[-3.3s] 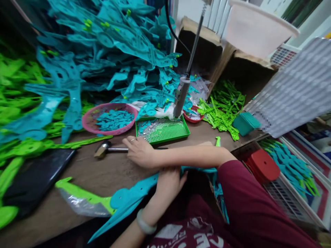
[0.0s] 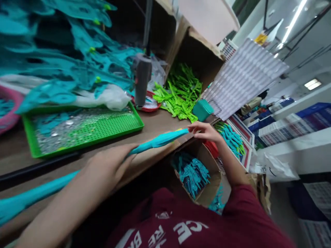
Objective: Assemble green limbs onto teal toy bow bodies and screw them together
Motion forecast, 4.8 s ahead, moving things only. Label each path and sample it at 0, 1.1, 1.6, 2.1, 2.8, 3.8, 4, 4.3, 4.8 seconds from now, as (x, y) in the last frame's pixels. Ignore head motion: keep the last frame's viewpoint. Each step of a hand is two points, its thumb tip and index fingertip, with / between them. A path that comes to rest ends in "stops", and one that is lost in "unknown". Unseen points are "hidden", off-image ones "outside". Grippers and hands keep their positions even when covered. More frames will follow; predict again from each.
assembled teal toy bow with green limbs: (98, 167) (109, 162) (100, 175) (88, 183) (95, 176) (106, 175) (109, 167) stops
left hand: (133, 156)/(141, 147) (158, 144)/(160, 139) (159, 145)/(163, 147) (158, 145)/(158, 152) (146, 153)/(151, 155) (153, 151)/(155, 151) (157, 145)/(151, 151) (150, 150)/(154, 157) (158, 149)/(160, 151)
right hand: (192, 136)/(186, 128) (182, 126)/(182, 130) (183, 132)/(184, 136) (179, 135)/(179, 137) (176, 131)/(177, 134) (177, 135)/(177, 138) (177, 136)/(177, 139) (177, 135)/(177, 139) (175, 138)/(176, 142)

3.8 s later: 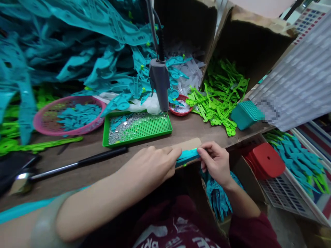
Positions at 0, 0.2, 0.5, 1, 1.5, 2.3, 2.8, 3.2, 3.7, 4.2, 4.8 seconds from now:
assembled teal toy bow with green limbs: (119, 183) (120, 177) (118, 176) (119, 177) (111, 182) (108, 173) (103, 191) (122, 187) (117, 185) (121, 182) (123, 182)
left hand: (169, 162)/(171, 164) (171, 159)/(166, 164) (162, 164)/(167, 170) (171, 164)/(176, 164) (173, 173)/(175, 160) (163, 159)/(167, 150) (129, 190)/(138, 180) (149, 184)/(148, 170) (142, 173)/(138, 166) (144, 172)/(139, 166) (145, 172)/(140, 165)
right hand: (197, 149)/(198, 152) (198, 150)/(198, 154) (197, 149)/(198, 154) (194, 153)/(195, 157) (194, 151)/(195, 156) (184, 155)/(181, 144) (178, 174)/(179, 160) (187, 175)/(185, 163) (184, 107)/(183, 107) (185, 101)/(183, 102) (166, 165)/(160, 167)

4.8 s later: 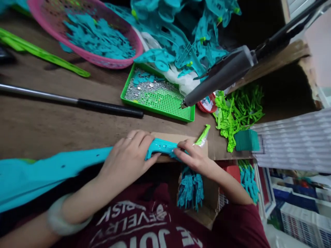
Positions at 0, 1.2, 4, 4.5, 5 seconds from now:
assembled teal toy bow with green limbs: (129, 150) (135, 159) hidden hidden hidden
teal bow body half: hidden hidden hidden (202, 186) (213, 199)
left hand: (155, 151)/(153, 141) (69, 195)/(83, 182) unknown
right hand: (182, 154)/(174, 153) (174, 163)/(174, 147) unknown

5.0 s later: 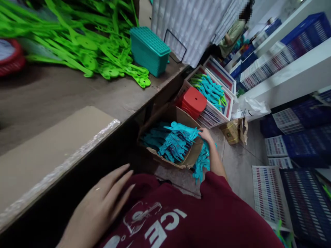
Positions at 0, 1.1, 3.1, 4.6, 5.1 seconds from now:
teal bow body half: (185, 131) (116, 179) (14, 155) hidden hidden
right hand: (194, 130)/(195, 129) (128, 167)/(116, 165) (25, 136)/(1, 135) unknown

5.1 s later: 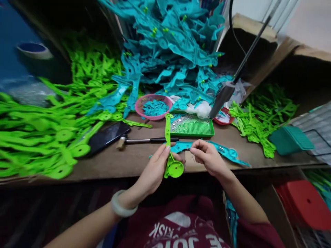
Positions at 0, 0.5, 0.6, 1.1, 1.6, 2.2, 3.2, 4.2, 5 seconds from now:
green bow limb: (169, 146) (183, 153) (182, 151) (184, 152) (186, 153) (185, 151) (182, 152) (186, 141) (187, 142)
thin dark red string: (185, 150) (187, 160) (186, 160) (186, 159) (189, 160) (189, 161) hidden hidden hidden
left hand: (177, 147)/(179, 145) (182, 161)/(186, 155) (182, 164)/(184, 155) (184, 158)/(187, 163) (183, 159)/(188, 168) (186, 158)/(184, 169) (182, 156)/(184, 161) (184, 147)/(188, 143) (185, 149)/(189, 153)
right hand: (186, 149)/(190, 152) (182, 157)/(188, 160) (180, 158)/(187, 161) (179, 159)/(185, 161) (180, 160)/(188, 162) (189, 160)/(191, 160) (194, 141)/(193, 146) (189, 140)/(190, 142) (192, 143)/(189, 146)

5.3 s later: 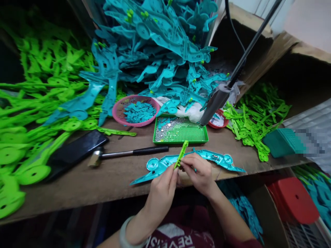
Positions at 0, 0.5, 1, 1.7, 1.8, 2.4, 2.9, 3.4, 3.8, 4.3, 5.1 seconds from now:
hammer with black grip: (130, 153) (130, 153) (128, 154) (126, 141) stops
teal bow body half: (191, 155) (191, 155) (191, 155) (191, 155) (191, 155) (198, 161) (206, 168) (208, 168) (209, 169) (209, 170) (207, 171)
green bow limb: (179, 161) (176, 168) (107, 177) (99, 167) (105, 161) (138, 163) (147, 171) (147, 171) (149, 170) (149, 169) (149, 166)
left hand: (176, 171)/(182, 170) (174, 174)/(183, 172) (121, 187)/(131, 176) (117, 170)/(119, 165) (122, 165)/(123, 162) (142, 168)/(136, 173) (150, 182)/(155, 182) (153, 182)/(154, 184) (158, 179)/(163, 182) (157, 180)/(158, 186) (170, 179)/(173, 179)
right hand: (182, 164)/(179, 166) (179, 160)/(178, 158) (142, 157)/(141, 150) (128, 156)/(127, 145) (141, 170)/(139, 155) (166, 173)/(164, 166) (165, 184)/(165, 185) (168, 177)/(168, 181) (171, 180)/(171, 184) (167, 184)/(168, 187) (181, 175)/(176, 178)

